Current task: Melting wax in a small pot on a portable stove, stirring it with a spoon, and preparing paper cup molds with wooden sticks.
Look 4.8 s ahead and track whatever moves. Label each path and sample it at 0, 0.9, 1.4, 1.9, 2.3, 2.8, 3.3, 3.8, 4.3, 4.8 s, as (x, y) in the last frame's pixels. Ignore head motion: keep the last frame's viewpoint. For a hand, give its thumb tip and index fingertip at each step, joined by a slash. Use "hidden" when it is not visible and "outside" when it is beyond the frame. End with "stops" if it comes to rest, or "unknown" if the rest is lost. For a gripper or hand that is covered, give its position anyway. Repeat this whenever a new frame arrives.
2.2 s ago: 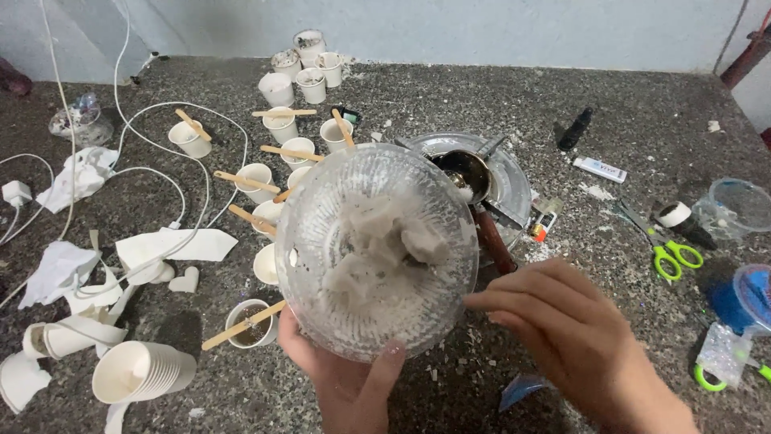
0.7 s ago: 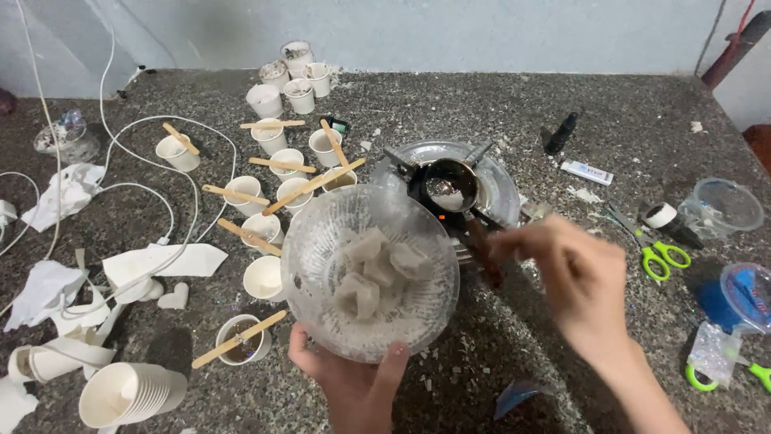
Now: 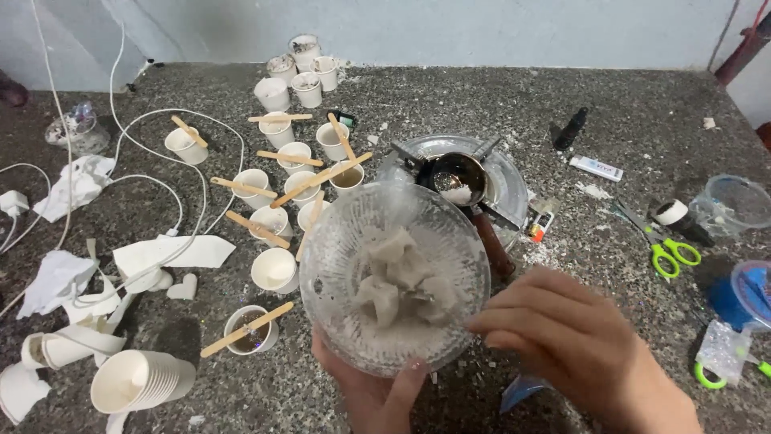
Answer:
clear plastic bowl of wax chunks: (395, 278) (392, 286) (385, 285) (378, 283) (372, 282) (364, 285) (367, 286) (390, 280) (394, 277) (418, 287)
metal spoon: (451, 313) (458, 255) (480, 288) (469, 277) (452, 288) (422, 331) (448, 279) (490, 178) (452, 307) (427, 346)
left hand: (415, 351)/(318, 313) (415, 369)/(317, 308) unknown
right hand: (489, 341)/(479, 322) (484, 222)/(458, 248) (525, 256)/(498, 280) (506, 293)/(490, 287) (492, 263)/(463, 287) (455, 304)/(427, 323) (488, 259)/(459, 272) (509, 185)/(499, 175) (501, 310)/(469, 299) outside/(441, 367)

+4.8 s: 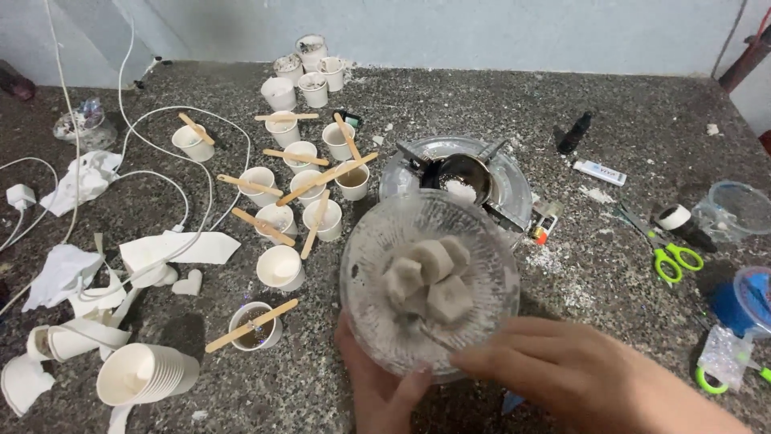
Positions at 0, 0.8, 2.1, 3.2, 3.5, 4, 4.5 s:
clear plastic bowl of wax chunks: (429, 285) (430, 284) (392, 283) (407, 284) (406, 283) (395, 281) (394, 275)
metal spoon: (441, 341) (432, 306) (477, 271) (495, 289) (409, 310) (449, 359) (438, 301)
left hand: (427, 363)/(353, 293) (422, 366)/(351, 297) (410, 352)/(319, 316) (434, 360)/(364, 314) (443, 380)/(395, 303) (435, 362)/(386, 309) (422, 354)/(366, 305)
right hand: outside/(454, 363) (498, 346)/(454, 320) (521, 277)/(486, 276) (514, 309)/(482, 301) (470, 359)/(435, 331) (503, 373)/(465, 355) (484, 329)/(456, 306)

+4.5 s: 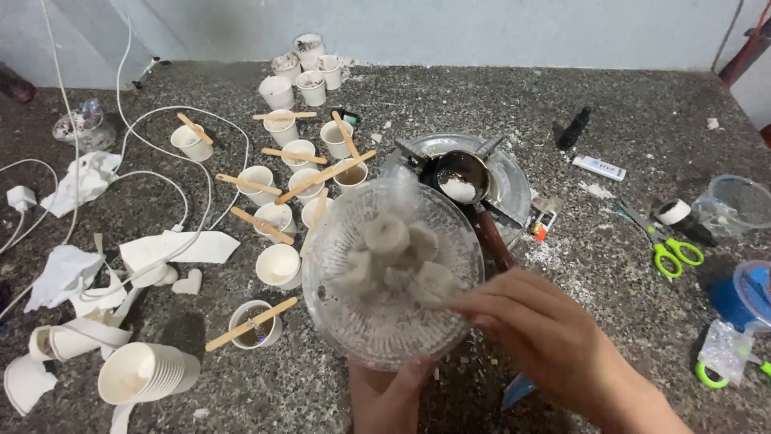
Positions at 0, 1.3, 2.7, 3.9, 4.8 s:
clear plastic bowl of wax chunks: (393, 272) (389, 271) (380, 281) (394, 281) (410, 296)
metal spoon: (436, 298) (445, 322) (489, 175) (436, 342) (440, 329)
left hand: (421, 351)/(365, 303) (416, 341)/(349, 298) (407, 343)/(344, 306) (407, 355)/(345, 306) (421, 370)/(369, 318)
right hand: (482, 325)/(454, 303) (488, 332)/(462, 320) (503, 253)/(474, 266) (476, 362)/(452, 357) (503, 289)/(474, 320)

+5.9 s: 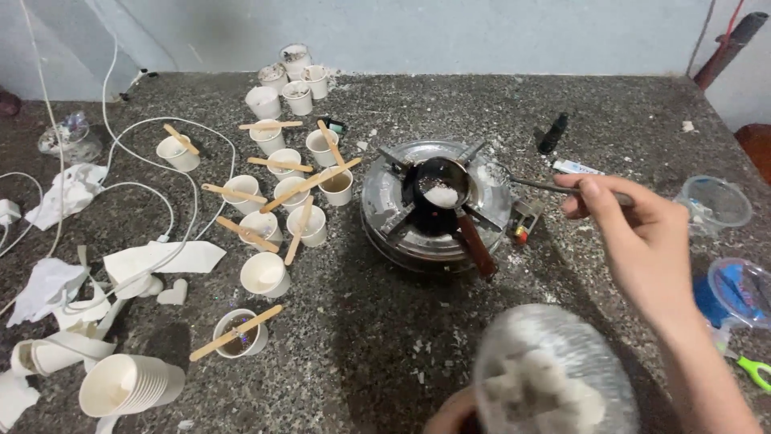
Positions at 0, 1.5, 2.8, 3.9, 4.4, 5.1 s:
clear plastic bowl of wax chunks: (555, 380) (636, 292) stops
metal spoon: (552, 187) (494, 174) (466, 173) (469, 185) (469, 185) (448, 199)
left hand: (519, 431)/(511, 378) (432, 226)/(433, 255) (426, 236)/(415, 272) (425, 236)/(419, 269) (427, 240)/(424, 257) (432, 245)/(427, 256)
right hand: (586, 182)/(563, 178) (519, 161)/(499, 164) (488, 167)/(476, 168) (495, 162)/(475, 170) (492, 169)/(471, 180) (465, 187)/(451, 195)

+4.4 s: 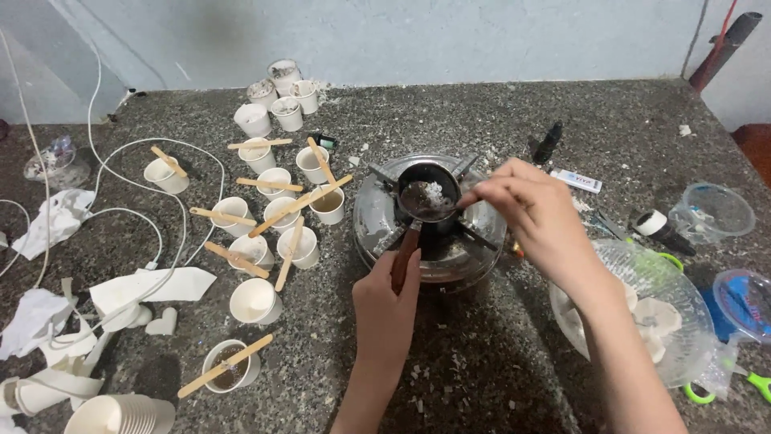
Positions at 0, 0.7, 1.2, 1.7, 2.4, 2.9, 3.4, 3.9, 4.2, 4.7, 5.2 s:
metal spoon: (459, 203) (437, 218) (469, 184) (447, 197) (450, 209) (470, 190) (452, 204) (467, 186) (468, 195) (460, 201) (462, 186)
right hand: (482, 186)/(462, 197) (454, 206)/(441, 213) (495, 165)/(470, 176) (465, 191)/(446, 190) (473, 190)/(454, 204) (493, 166)/(467, 187) (470, 185)/(449, 201) (500, 170)/(474, 179) (502, 168)/(477, 187) (484, 181)/(462, 190) (484, 177)/(462, 183)

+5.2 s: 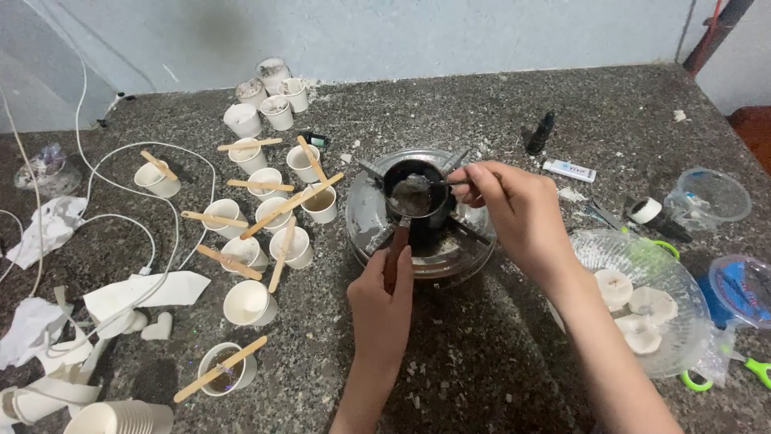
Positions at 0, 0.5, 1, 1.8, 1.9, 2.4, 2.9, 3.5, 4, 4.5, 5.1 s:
metal spoon: (451, 182) (454, 186) (453, 180) (459, 181) (458, 183) (457, 184) (456, 178) (460, 178) (467, 181) (459, 176) (442, 205)
right hand: (473, 172)/(452, 178) (474, 171)/(453, 178) (475, 170)/(454, 173) (479, 166)/(460, 173) (481, 165)/(457, 178) (480, 165)/(458, 177) (480, 164)/(459, 172) (486, 163)/(466, 170) (494, 158)/(472, 173) (485, 162)/(467, 169) (463, 194)/(435, 206)

